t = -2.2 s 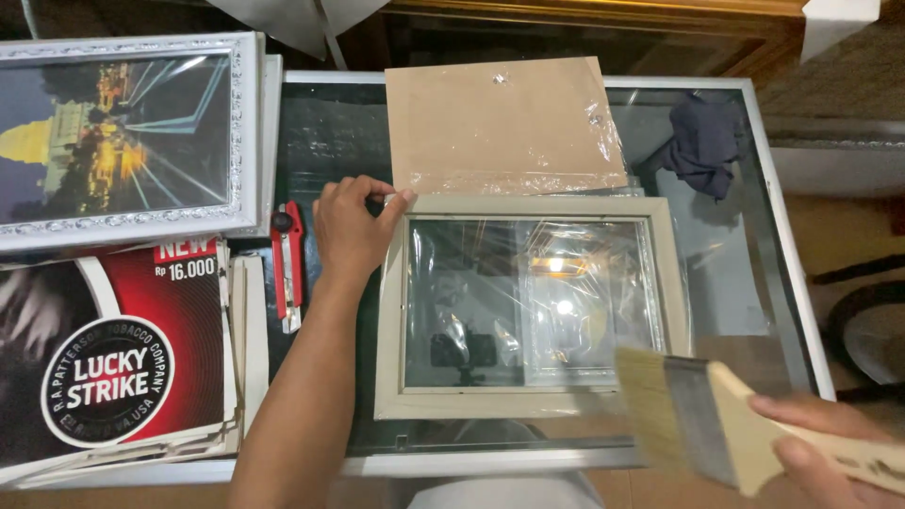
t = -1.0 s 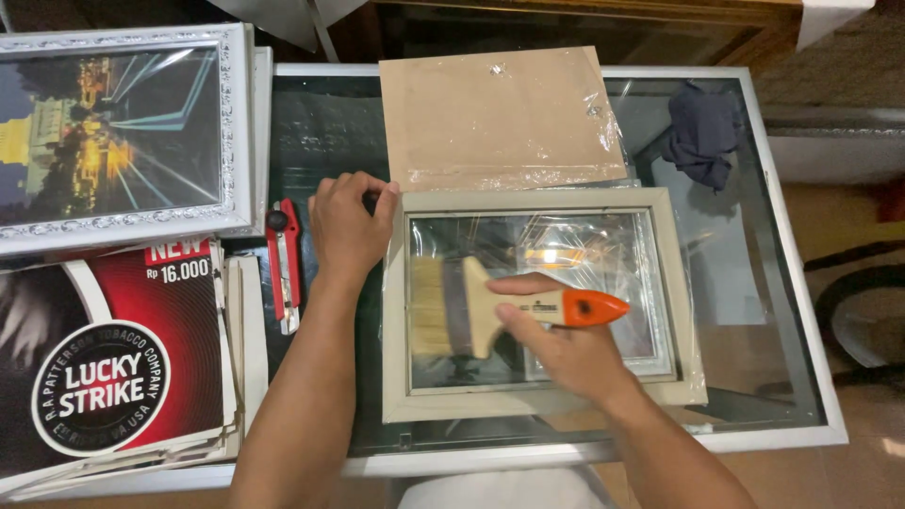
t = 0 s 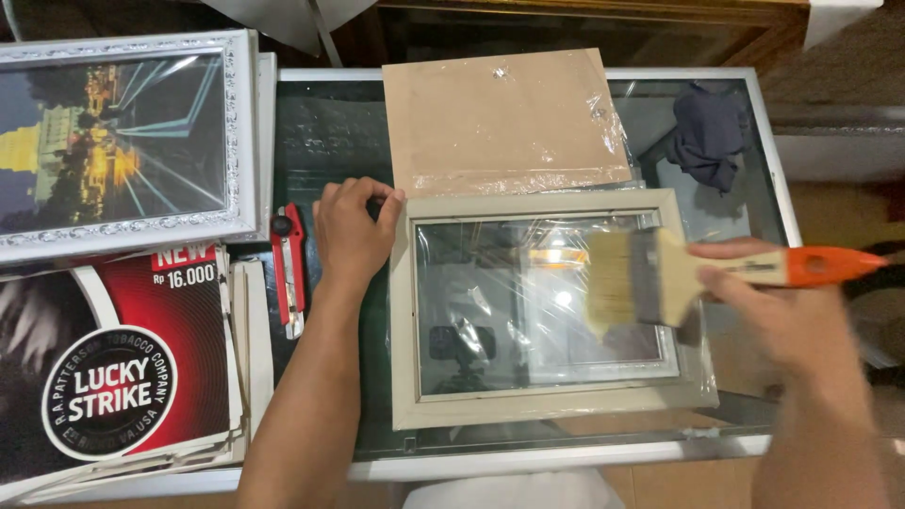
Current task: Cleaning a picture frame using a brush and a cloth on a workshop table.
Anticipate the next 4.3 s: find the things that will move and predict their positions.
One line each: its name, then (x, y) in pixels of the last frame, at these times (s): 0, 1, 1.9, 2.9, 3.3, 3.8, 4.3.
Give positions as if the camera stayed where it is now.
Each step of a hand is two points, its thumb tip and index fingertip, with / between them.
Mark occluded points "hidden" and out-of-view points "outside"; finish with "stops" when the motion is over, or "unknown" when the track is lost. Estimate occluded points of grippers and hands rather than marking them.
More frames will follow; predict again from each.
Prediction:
wide paintbrush with orange-tipped handle: (700, 274) (813, 231) (712, 226) (670, 252) (495, 296) (533, 285) (711, 336)
right hand: (711, 278)/(706, 262) (845, 222)/(839, 208) (723, 219)/(714, 215) (655, 263)/(669, 271) (493, 299)/(477, 285) (544, 295)/(541, 293) (723, 334)/(712, 321)

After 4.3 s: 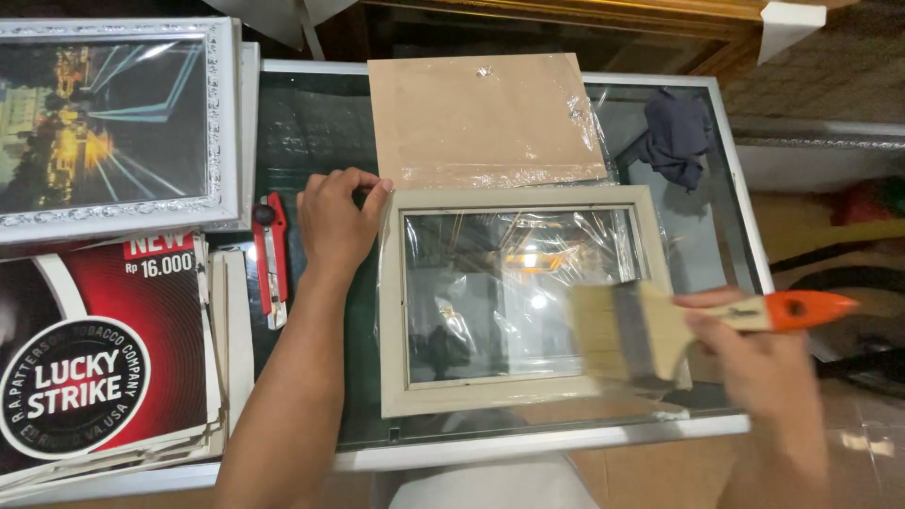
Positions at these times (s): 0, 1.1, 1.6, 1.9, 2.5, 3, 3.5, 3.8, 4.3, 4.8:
wide paintbrush with orange-tipped handle: (686, 325) (487, 429) (504, 387) (549, 255) (623, 258) (683, 351) (690, 404) (679, 368) (630, 366) (499, 319)
left hand: (385, 186)/(374, 192) (379, 186)/(373, 191) (401, 201)/(382, 197) (404, 201)/(380, 195) (401, 200)/(378, 196) (402, 200)/(377, 198) (401, 204)/(376, 204) (405, 203)/(378, 202) (401, 205)/(377, 203) (382, 192)/(376, 198)
right hand: (696, 323)/(687, 311) (496, 445)/(449, 424) (513, 399)/(468, 372) (537, 272)/(520, 245) (619, 278)/(599, 254) (685, 376)/(651, 370) (702, 451)/(670, 402) (667, 361)/(646, 346) (625, 358)/(617, 339) (490, 328)/(482, 291)

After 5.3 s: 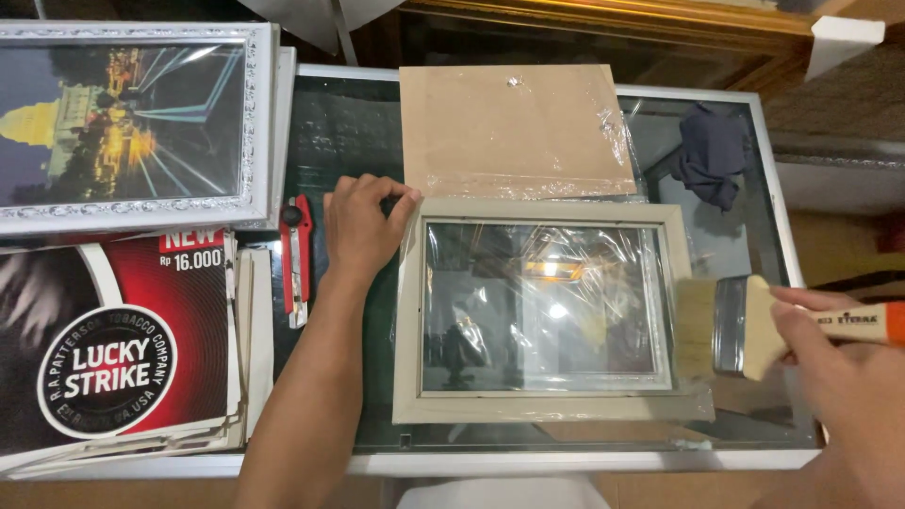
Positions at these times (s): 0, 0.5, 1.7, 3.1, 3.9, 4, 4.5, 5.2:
wide paintbrush with orange-tipped handle: (785, 325) (573, 280) (719, 352) (586, 195) (489, 343) (464, 409) (485, 194) (831, 268)
right hand: (791, 313)/(782, 294) (566, 280)/(560, 250) (747, 375)/(731, 345) (587, 210)/(574, 186) (492, 372)/(468, 364) (485, 429)/(469, 419) (472, 201)/(469, 165) (826, 250)/(828, 249)

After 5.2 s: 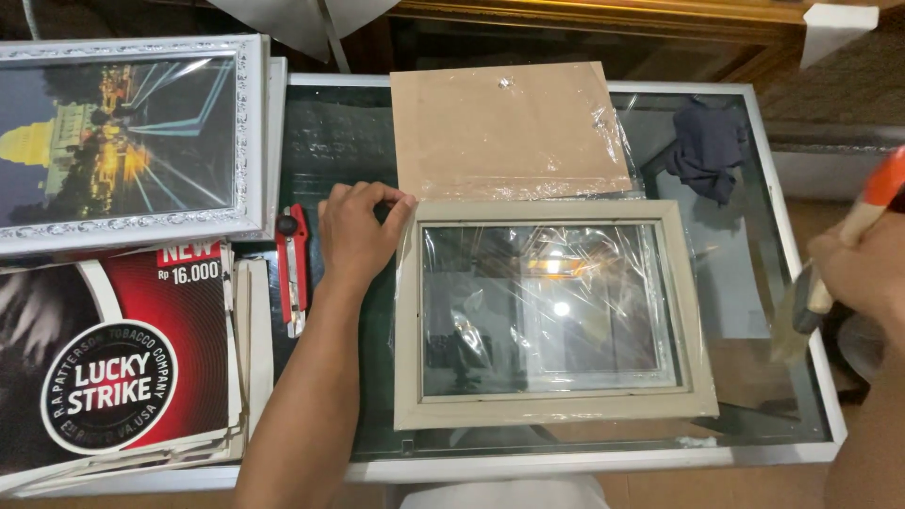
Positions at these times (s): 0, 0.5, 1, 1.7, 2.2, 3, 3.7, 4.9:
wide paintbrush with orange-tipped handle: (834, 262) (769, 252) (460, 240) (464, 280) (535, 283) (457, 376) (752, 306) (750, 306)
dark navy cloth: (707, 148) (707, 148) (707, 148) (707, 148) (707, 148) (707, 148) (707, 148) (534, 296)
left hand: (408, 202)/(400, 208) (407, 203)/(398, 210) (408, 208)/(402, 209) (407, 205)/(399, 207) (409, 202)/(400, 210) (408, 204)/(400, 212) (412, 203)/(404, 209) (520, 308)/(522, 256)
right hand: (828, 243)/(831, 242) (765, 226)/(773, 253) (444, 238)/(441, 217) (444, 283)/(442, 262) (525, 302)/(526, 285) (440, 395)/(443, 359) (740, 255)/(773, 287) (549, 322)/(551, 266)

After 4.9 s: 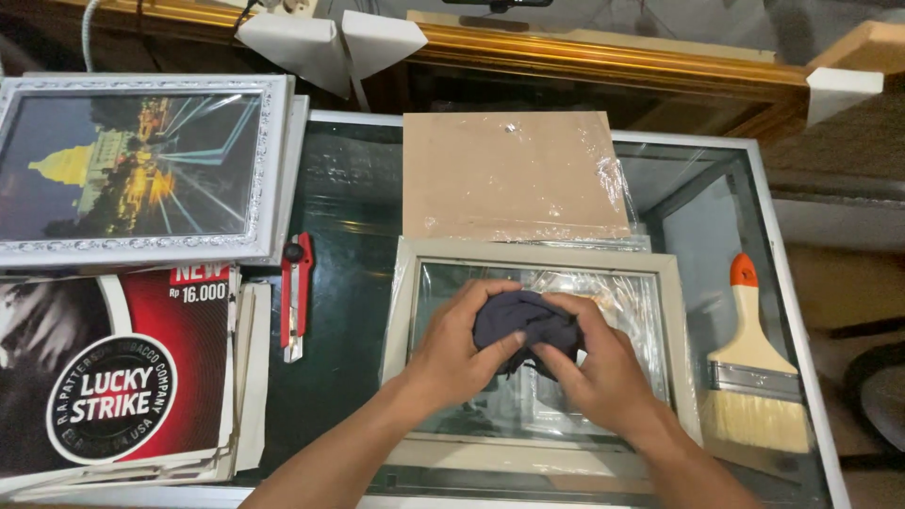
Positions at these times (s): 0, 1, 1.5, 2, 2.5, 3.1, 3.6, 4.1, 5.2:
dark navy cloth: (525, 329) (546, 354) (560, 331) (560, 353) (626, 292) (408, 276) (619, 285) (534, 299) (406, 279)
left hand: (514, 340)/(518, 288) (512, 365)/(529, 321) (534, 347)/(513, 293) (534, 363)/(542, 315) (425, 240)/(418, 215) (414, 231)/(404, 230) stops
right hand: (544, 355)/(547, 299) (583, 355)/(556, 323) (563, 352)/(592, 293) (557, 373)/(571, 320) (624, 277)/(643, 253) (415, 294)/(436, 265) (610, 296)/(648, 275) (535, 320)/(556, 276) (440, 295)/(426, 258)

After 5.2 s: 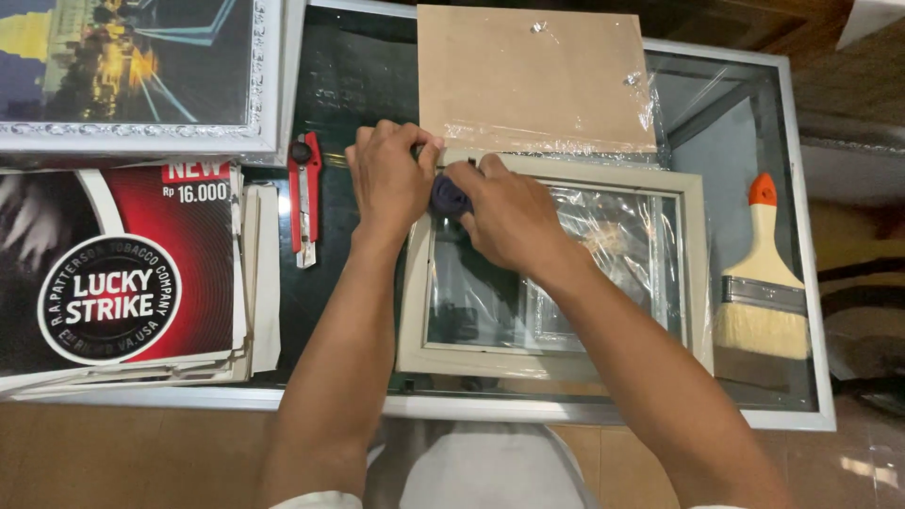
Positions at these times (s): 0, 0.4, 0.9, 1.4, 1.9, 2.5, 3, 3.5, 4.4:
dark navy cloth: (451, 195) (565, 316) (499, 287) (666, 252) (584, 224) (472, 195) (676, 215) (676, 330) (611, 309)
left hand: (438, 147)/(430, 149) (437, 145)/(430, 151) (469, 163)/(430, 153) (472, 169)/(435, 157) (469, 166)/(434, 156) (464, 164)/(435, 158) (474, 171)/(433, 153) stops
right hand: (470, 220)/(456, 181) (586, 345)/(555, 297) (519, 326)/(493, 276) (652, 267)/(696, 244) (574, 247)/(597, 215) (477, 225)/(487, 191) (678, 230)/(702, 214) (708, 363)/(673, 311) (634, 342)/(582, 304)

